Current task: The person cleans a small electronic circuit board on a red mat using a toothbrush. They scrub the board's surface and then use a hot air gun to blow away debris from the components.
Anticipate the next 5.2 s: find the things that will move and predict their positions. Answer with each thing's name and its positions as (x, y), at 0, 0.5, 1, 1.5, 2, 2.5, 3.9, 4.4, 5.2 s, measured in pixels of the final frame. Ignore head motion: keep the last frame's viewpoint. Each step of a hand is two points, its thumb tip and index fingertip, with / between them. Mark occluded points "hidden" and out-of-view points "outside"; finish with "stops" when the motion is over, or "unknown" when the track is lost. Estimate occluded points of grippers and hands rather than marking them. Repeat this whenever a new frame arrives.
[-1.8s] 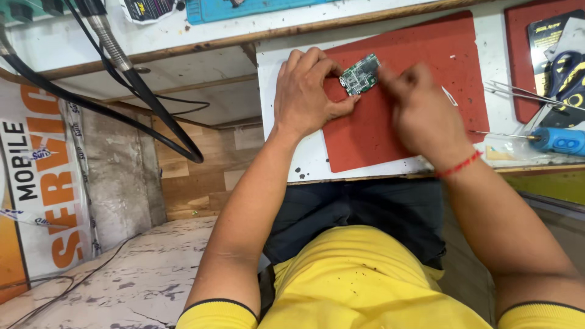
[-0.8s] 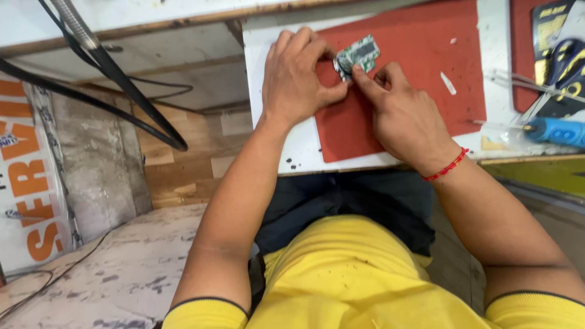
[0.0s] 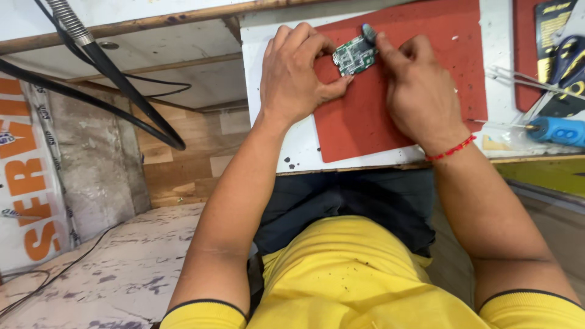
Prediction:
small green circuit board: (356, 56) (355, 51) (349, 60) (345, 78) (345, 78) (341, 72) (340, 73) (342, 73) (347, 69)
purple toothbrush: (373, 38) (356, 65) (367, 45) (366, 126) (357, 146) (358, 106) (360, 102) (373, 83) (348, 86)
left hand: (346, 77)/(330, 55) (343, 80)/(326, 34) (349, 87)/(326, 51) (345, 120)/(323, 80) (322, 116)/(326, 104) (342, 103)/(322, 67) (336, 97)/(314, 54) (336, 97)/(318, 55) (331, 92)/(319, 56)
right hand: (391, 79)/(367, 49) (391, 95)/(364, 66) (394, 86)/(365, 55) (372, 139)/(367, 122) (381, 161)/(357, 140) (389, 133)/(369, 105) (397, 119)/(373, 96) (407, 99)/(382, 82) (367, 128)/(353, 100)

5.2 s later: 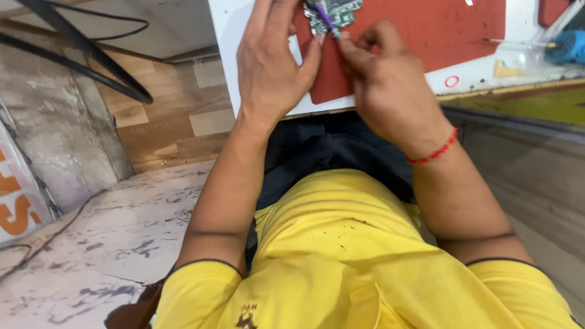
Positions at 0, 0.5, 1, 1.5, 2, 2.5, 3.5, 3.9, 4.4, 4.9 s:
small green circuit board: (333, 10) (334, 13) (337, 8) (338, 17) (333, 19) (333, 13) (328, 23) (321, 11) (305, 49) (308, 54)
purple toothbrush: (335, 33) (355, 40) (353, 56) (371, 39) (383, 25) (358, 45) (357, 47) (348, 44) (343, 63) (352, 56)
left hand: (316, 42)/outside (325, 44)/outside (325, 44)/outside (331, 52)/outside (330, 51)/outside (329, 52)/outside (325, 57)/outside (314, 51)/outside (305, 78)/(288, 33) (308, 80)/(291, 36)
right hand: (359, 82)/(342, 50) (377, 73)/(361, 45) (394, 79)/(369, 45) (396, 66)/(381, 41) (403, 75)/(377, 42) (383, 67)/(366, 48) (375, 70)/(356, 48) (377, 77)/(359, 57) (372, 85)/(354, 61) (368, 81)/(357, 59)

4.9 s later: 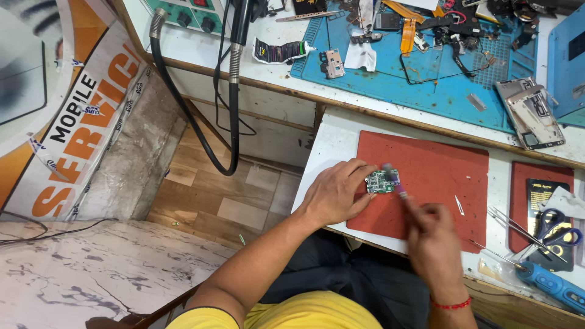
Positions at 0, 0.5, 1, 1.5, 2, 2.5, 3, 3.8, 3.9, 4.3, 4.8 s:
small green circuit board: (382, 181) (380, 180) (390, 178) (401, 176) (404, 180) (392, 166) (394, 165) (392, 167) (393, 161) (391, 169) (393, 163)
purple toothbrush: (403, 196) (408, 196) (402, 193) (407, 199) (412, 203) (402, 198) (405, 190) (407, 191) (403, 196) (415, 187) (417, 192)
left hand: (372, 195)/(375, 166) (372, 196)/(372, 165) (373, 197)/(374, 166) (374, 193)/(378, 159) (393, 191)/(397, 161) (388, 184)/(384, 151) (383, 185)/(382, 155) (389, 187)/(383, 151) (386, 183)/(381, 148) (380, 184)/(383, 147) (377, 188)/(383, 163)
right hand: (409, 217)/(406, 199) (410, 219)/(406, 202) (408, 216)/(405, 199) (416, 224)/(413, 204) (421, 224)/(419, 206) (414, 221)/(410, 202) (413, 220)/(409, 195) (422, 212)/(416, 189) (411, 221)/(406, 201) (428, 218)/(414, 192) (423, 210)/(423, 193)

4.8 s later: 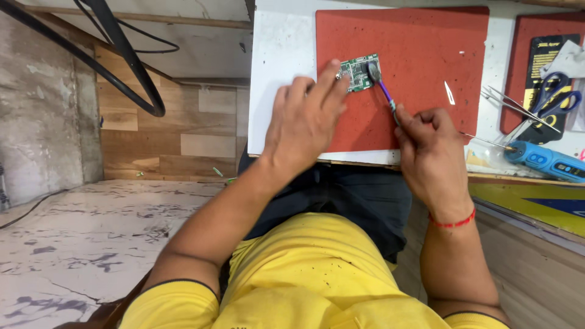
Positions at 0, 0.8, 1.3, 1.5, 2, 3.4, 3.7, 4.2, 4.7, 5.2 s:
small green circuit board: (358, 74) (364, 65) (354, 70) (351, 78) (349, 85) (356, 79) (357, 77) (358, 75) (363, 69) (366, 65)
purple toothbrush: (392, 105) (393, 89) (390, 91) (371, 107) (386, 101) (364, 110) (385, 98) (387, 95) (374, 111) (365, 108)
left hand: (344, 112)/(345, 77) (345, 118)/(346, 91) (342, 123)/(342, 99) (342, 127)/(342, 102) (344, 132)/(342, 108) (343, 127)/(343, 102) (343, 128)/(342, 101) (342, 126)/(341, 100) (342, 118)/(342, 93) (341, 120)/(341, 93)
right hand: (401, 125)/(399, 105) (400, 122)/(391, 99) (397, 116)/(391, 97) (384, 127)/(380, 107) (394, 127)/(391, 106) (388, 135)/(378, 114) (390, 124)/(386, 103) (393, 129)/(387, 104) (388, 134)/(381, 112) (387, 133)/(377, 106)

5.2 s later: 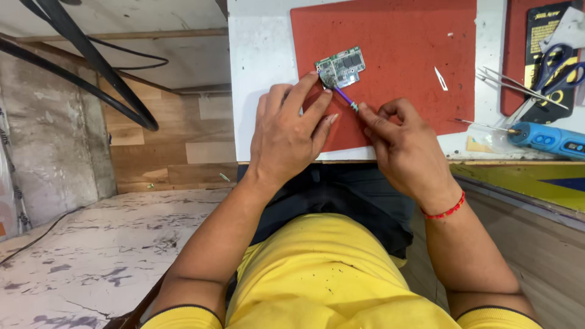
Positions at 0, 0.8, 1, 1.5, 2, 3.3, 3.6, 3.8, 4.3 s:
small green circuit board: (341, 68) (338, 75) (341, 74) (335, 81) (330, 77) (347, 106) (347, 106) (347, 106) (359, 102)
purple toothbrush: (355, 107) (380, 86) (372, 96) (370, 89) (362, 102) (302, 92) (280, 90) (300, 111) (287, 115)
left hand: (330, 121)/(326, 94) (332, 124)/(328, 98) (333, 124)/(328, 98) (332, 123)/(329, 97) (333, 119)/(330, 93) (293, 88)/(281, 71) (290, 97)/(296, 80) (308, 108)/(312, 91) (284, 128)/(284, 109)
right hand: (380, 129)/(366, 104) (387, 117)/(378, 93) (386, 117)/(379, 94) (379, 122)/(366, 97) (372, 128)/(365, 105) (309, 130)/(300, 112) (315, 101)/(313, 61) (323, 79)/(316, 49) (328, 98)/(320, 85)

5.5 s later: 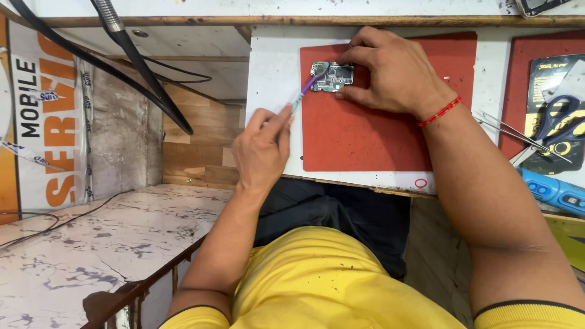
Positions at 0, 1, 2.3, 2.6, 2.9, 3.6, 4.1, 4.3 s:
small green circuit board: (333, 77) (335, 69) (320, 72) (319, 71) (325, 74) (325, 71) (329, 71) (329, 69)
purple toothbrush: (300, 98) (301, 102) (296, 102) (297, 101) (285, 94) (291, 90) (305, 99) (302, 91)
left hand: (291, 128)/(301, 113) (282, 119)/(290, 105) (276, 125)/(286, 110) (274, 121)/(284, 106) (274, 120)/(283, 103) (280, 118)/(289, 102) (289, 119)/(296, 105) (284, 119)/(295, 103)
right hand: (340, 93)/(342, 61) (340, 89)/(345, 58) (345, 84)/(340, 58) (343, 84)/(339, 58) (344, 86)/(340, 58) (347, 81)/(346, 55) (351, 82)/(347, 53) (352, 80)/(346, 52)

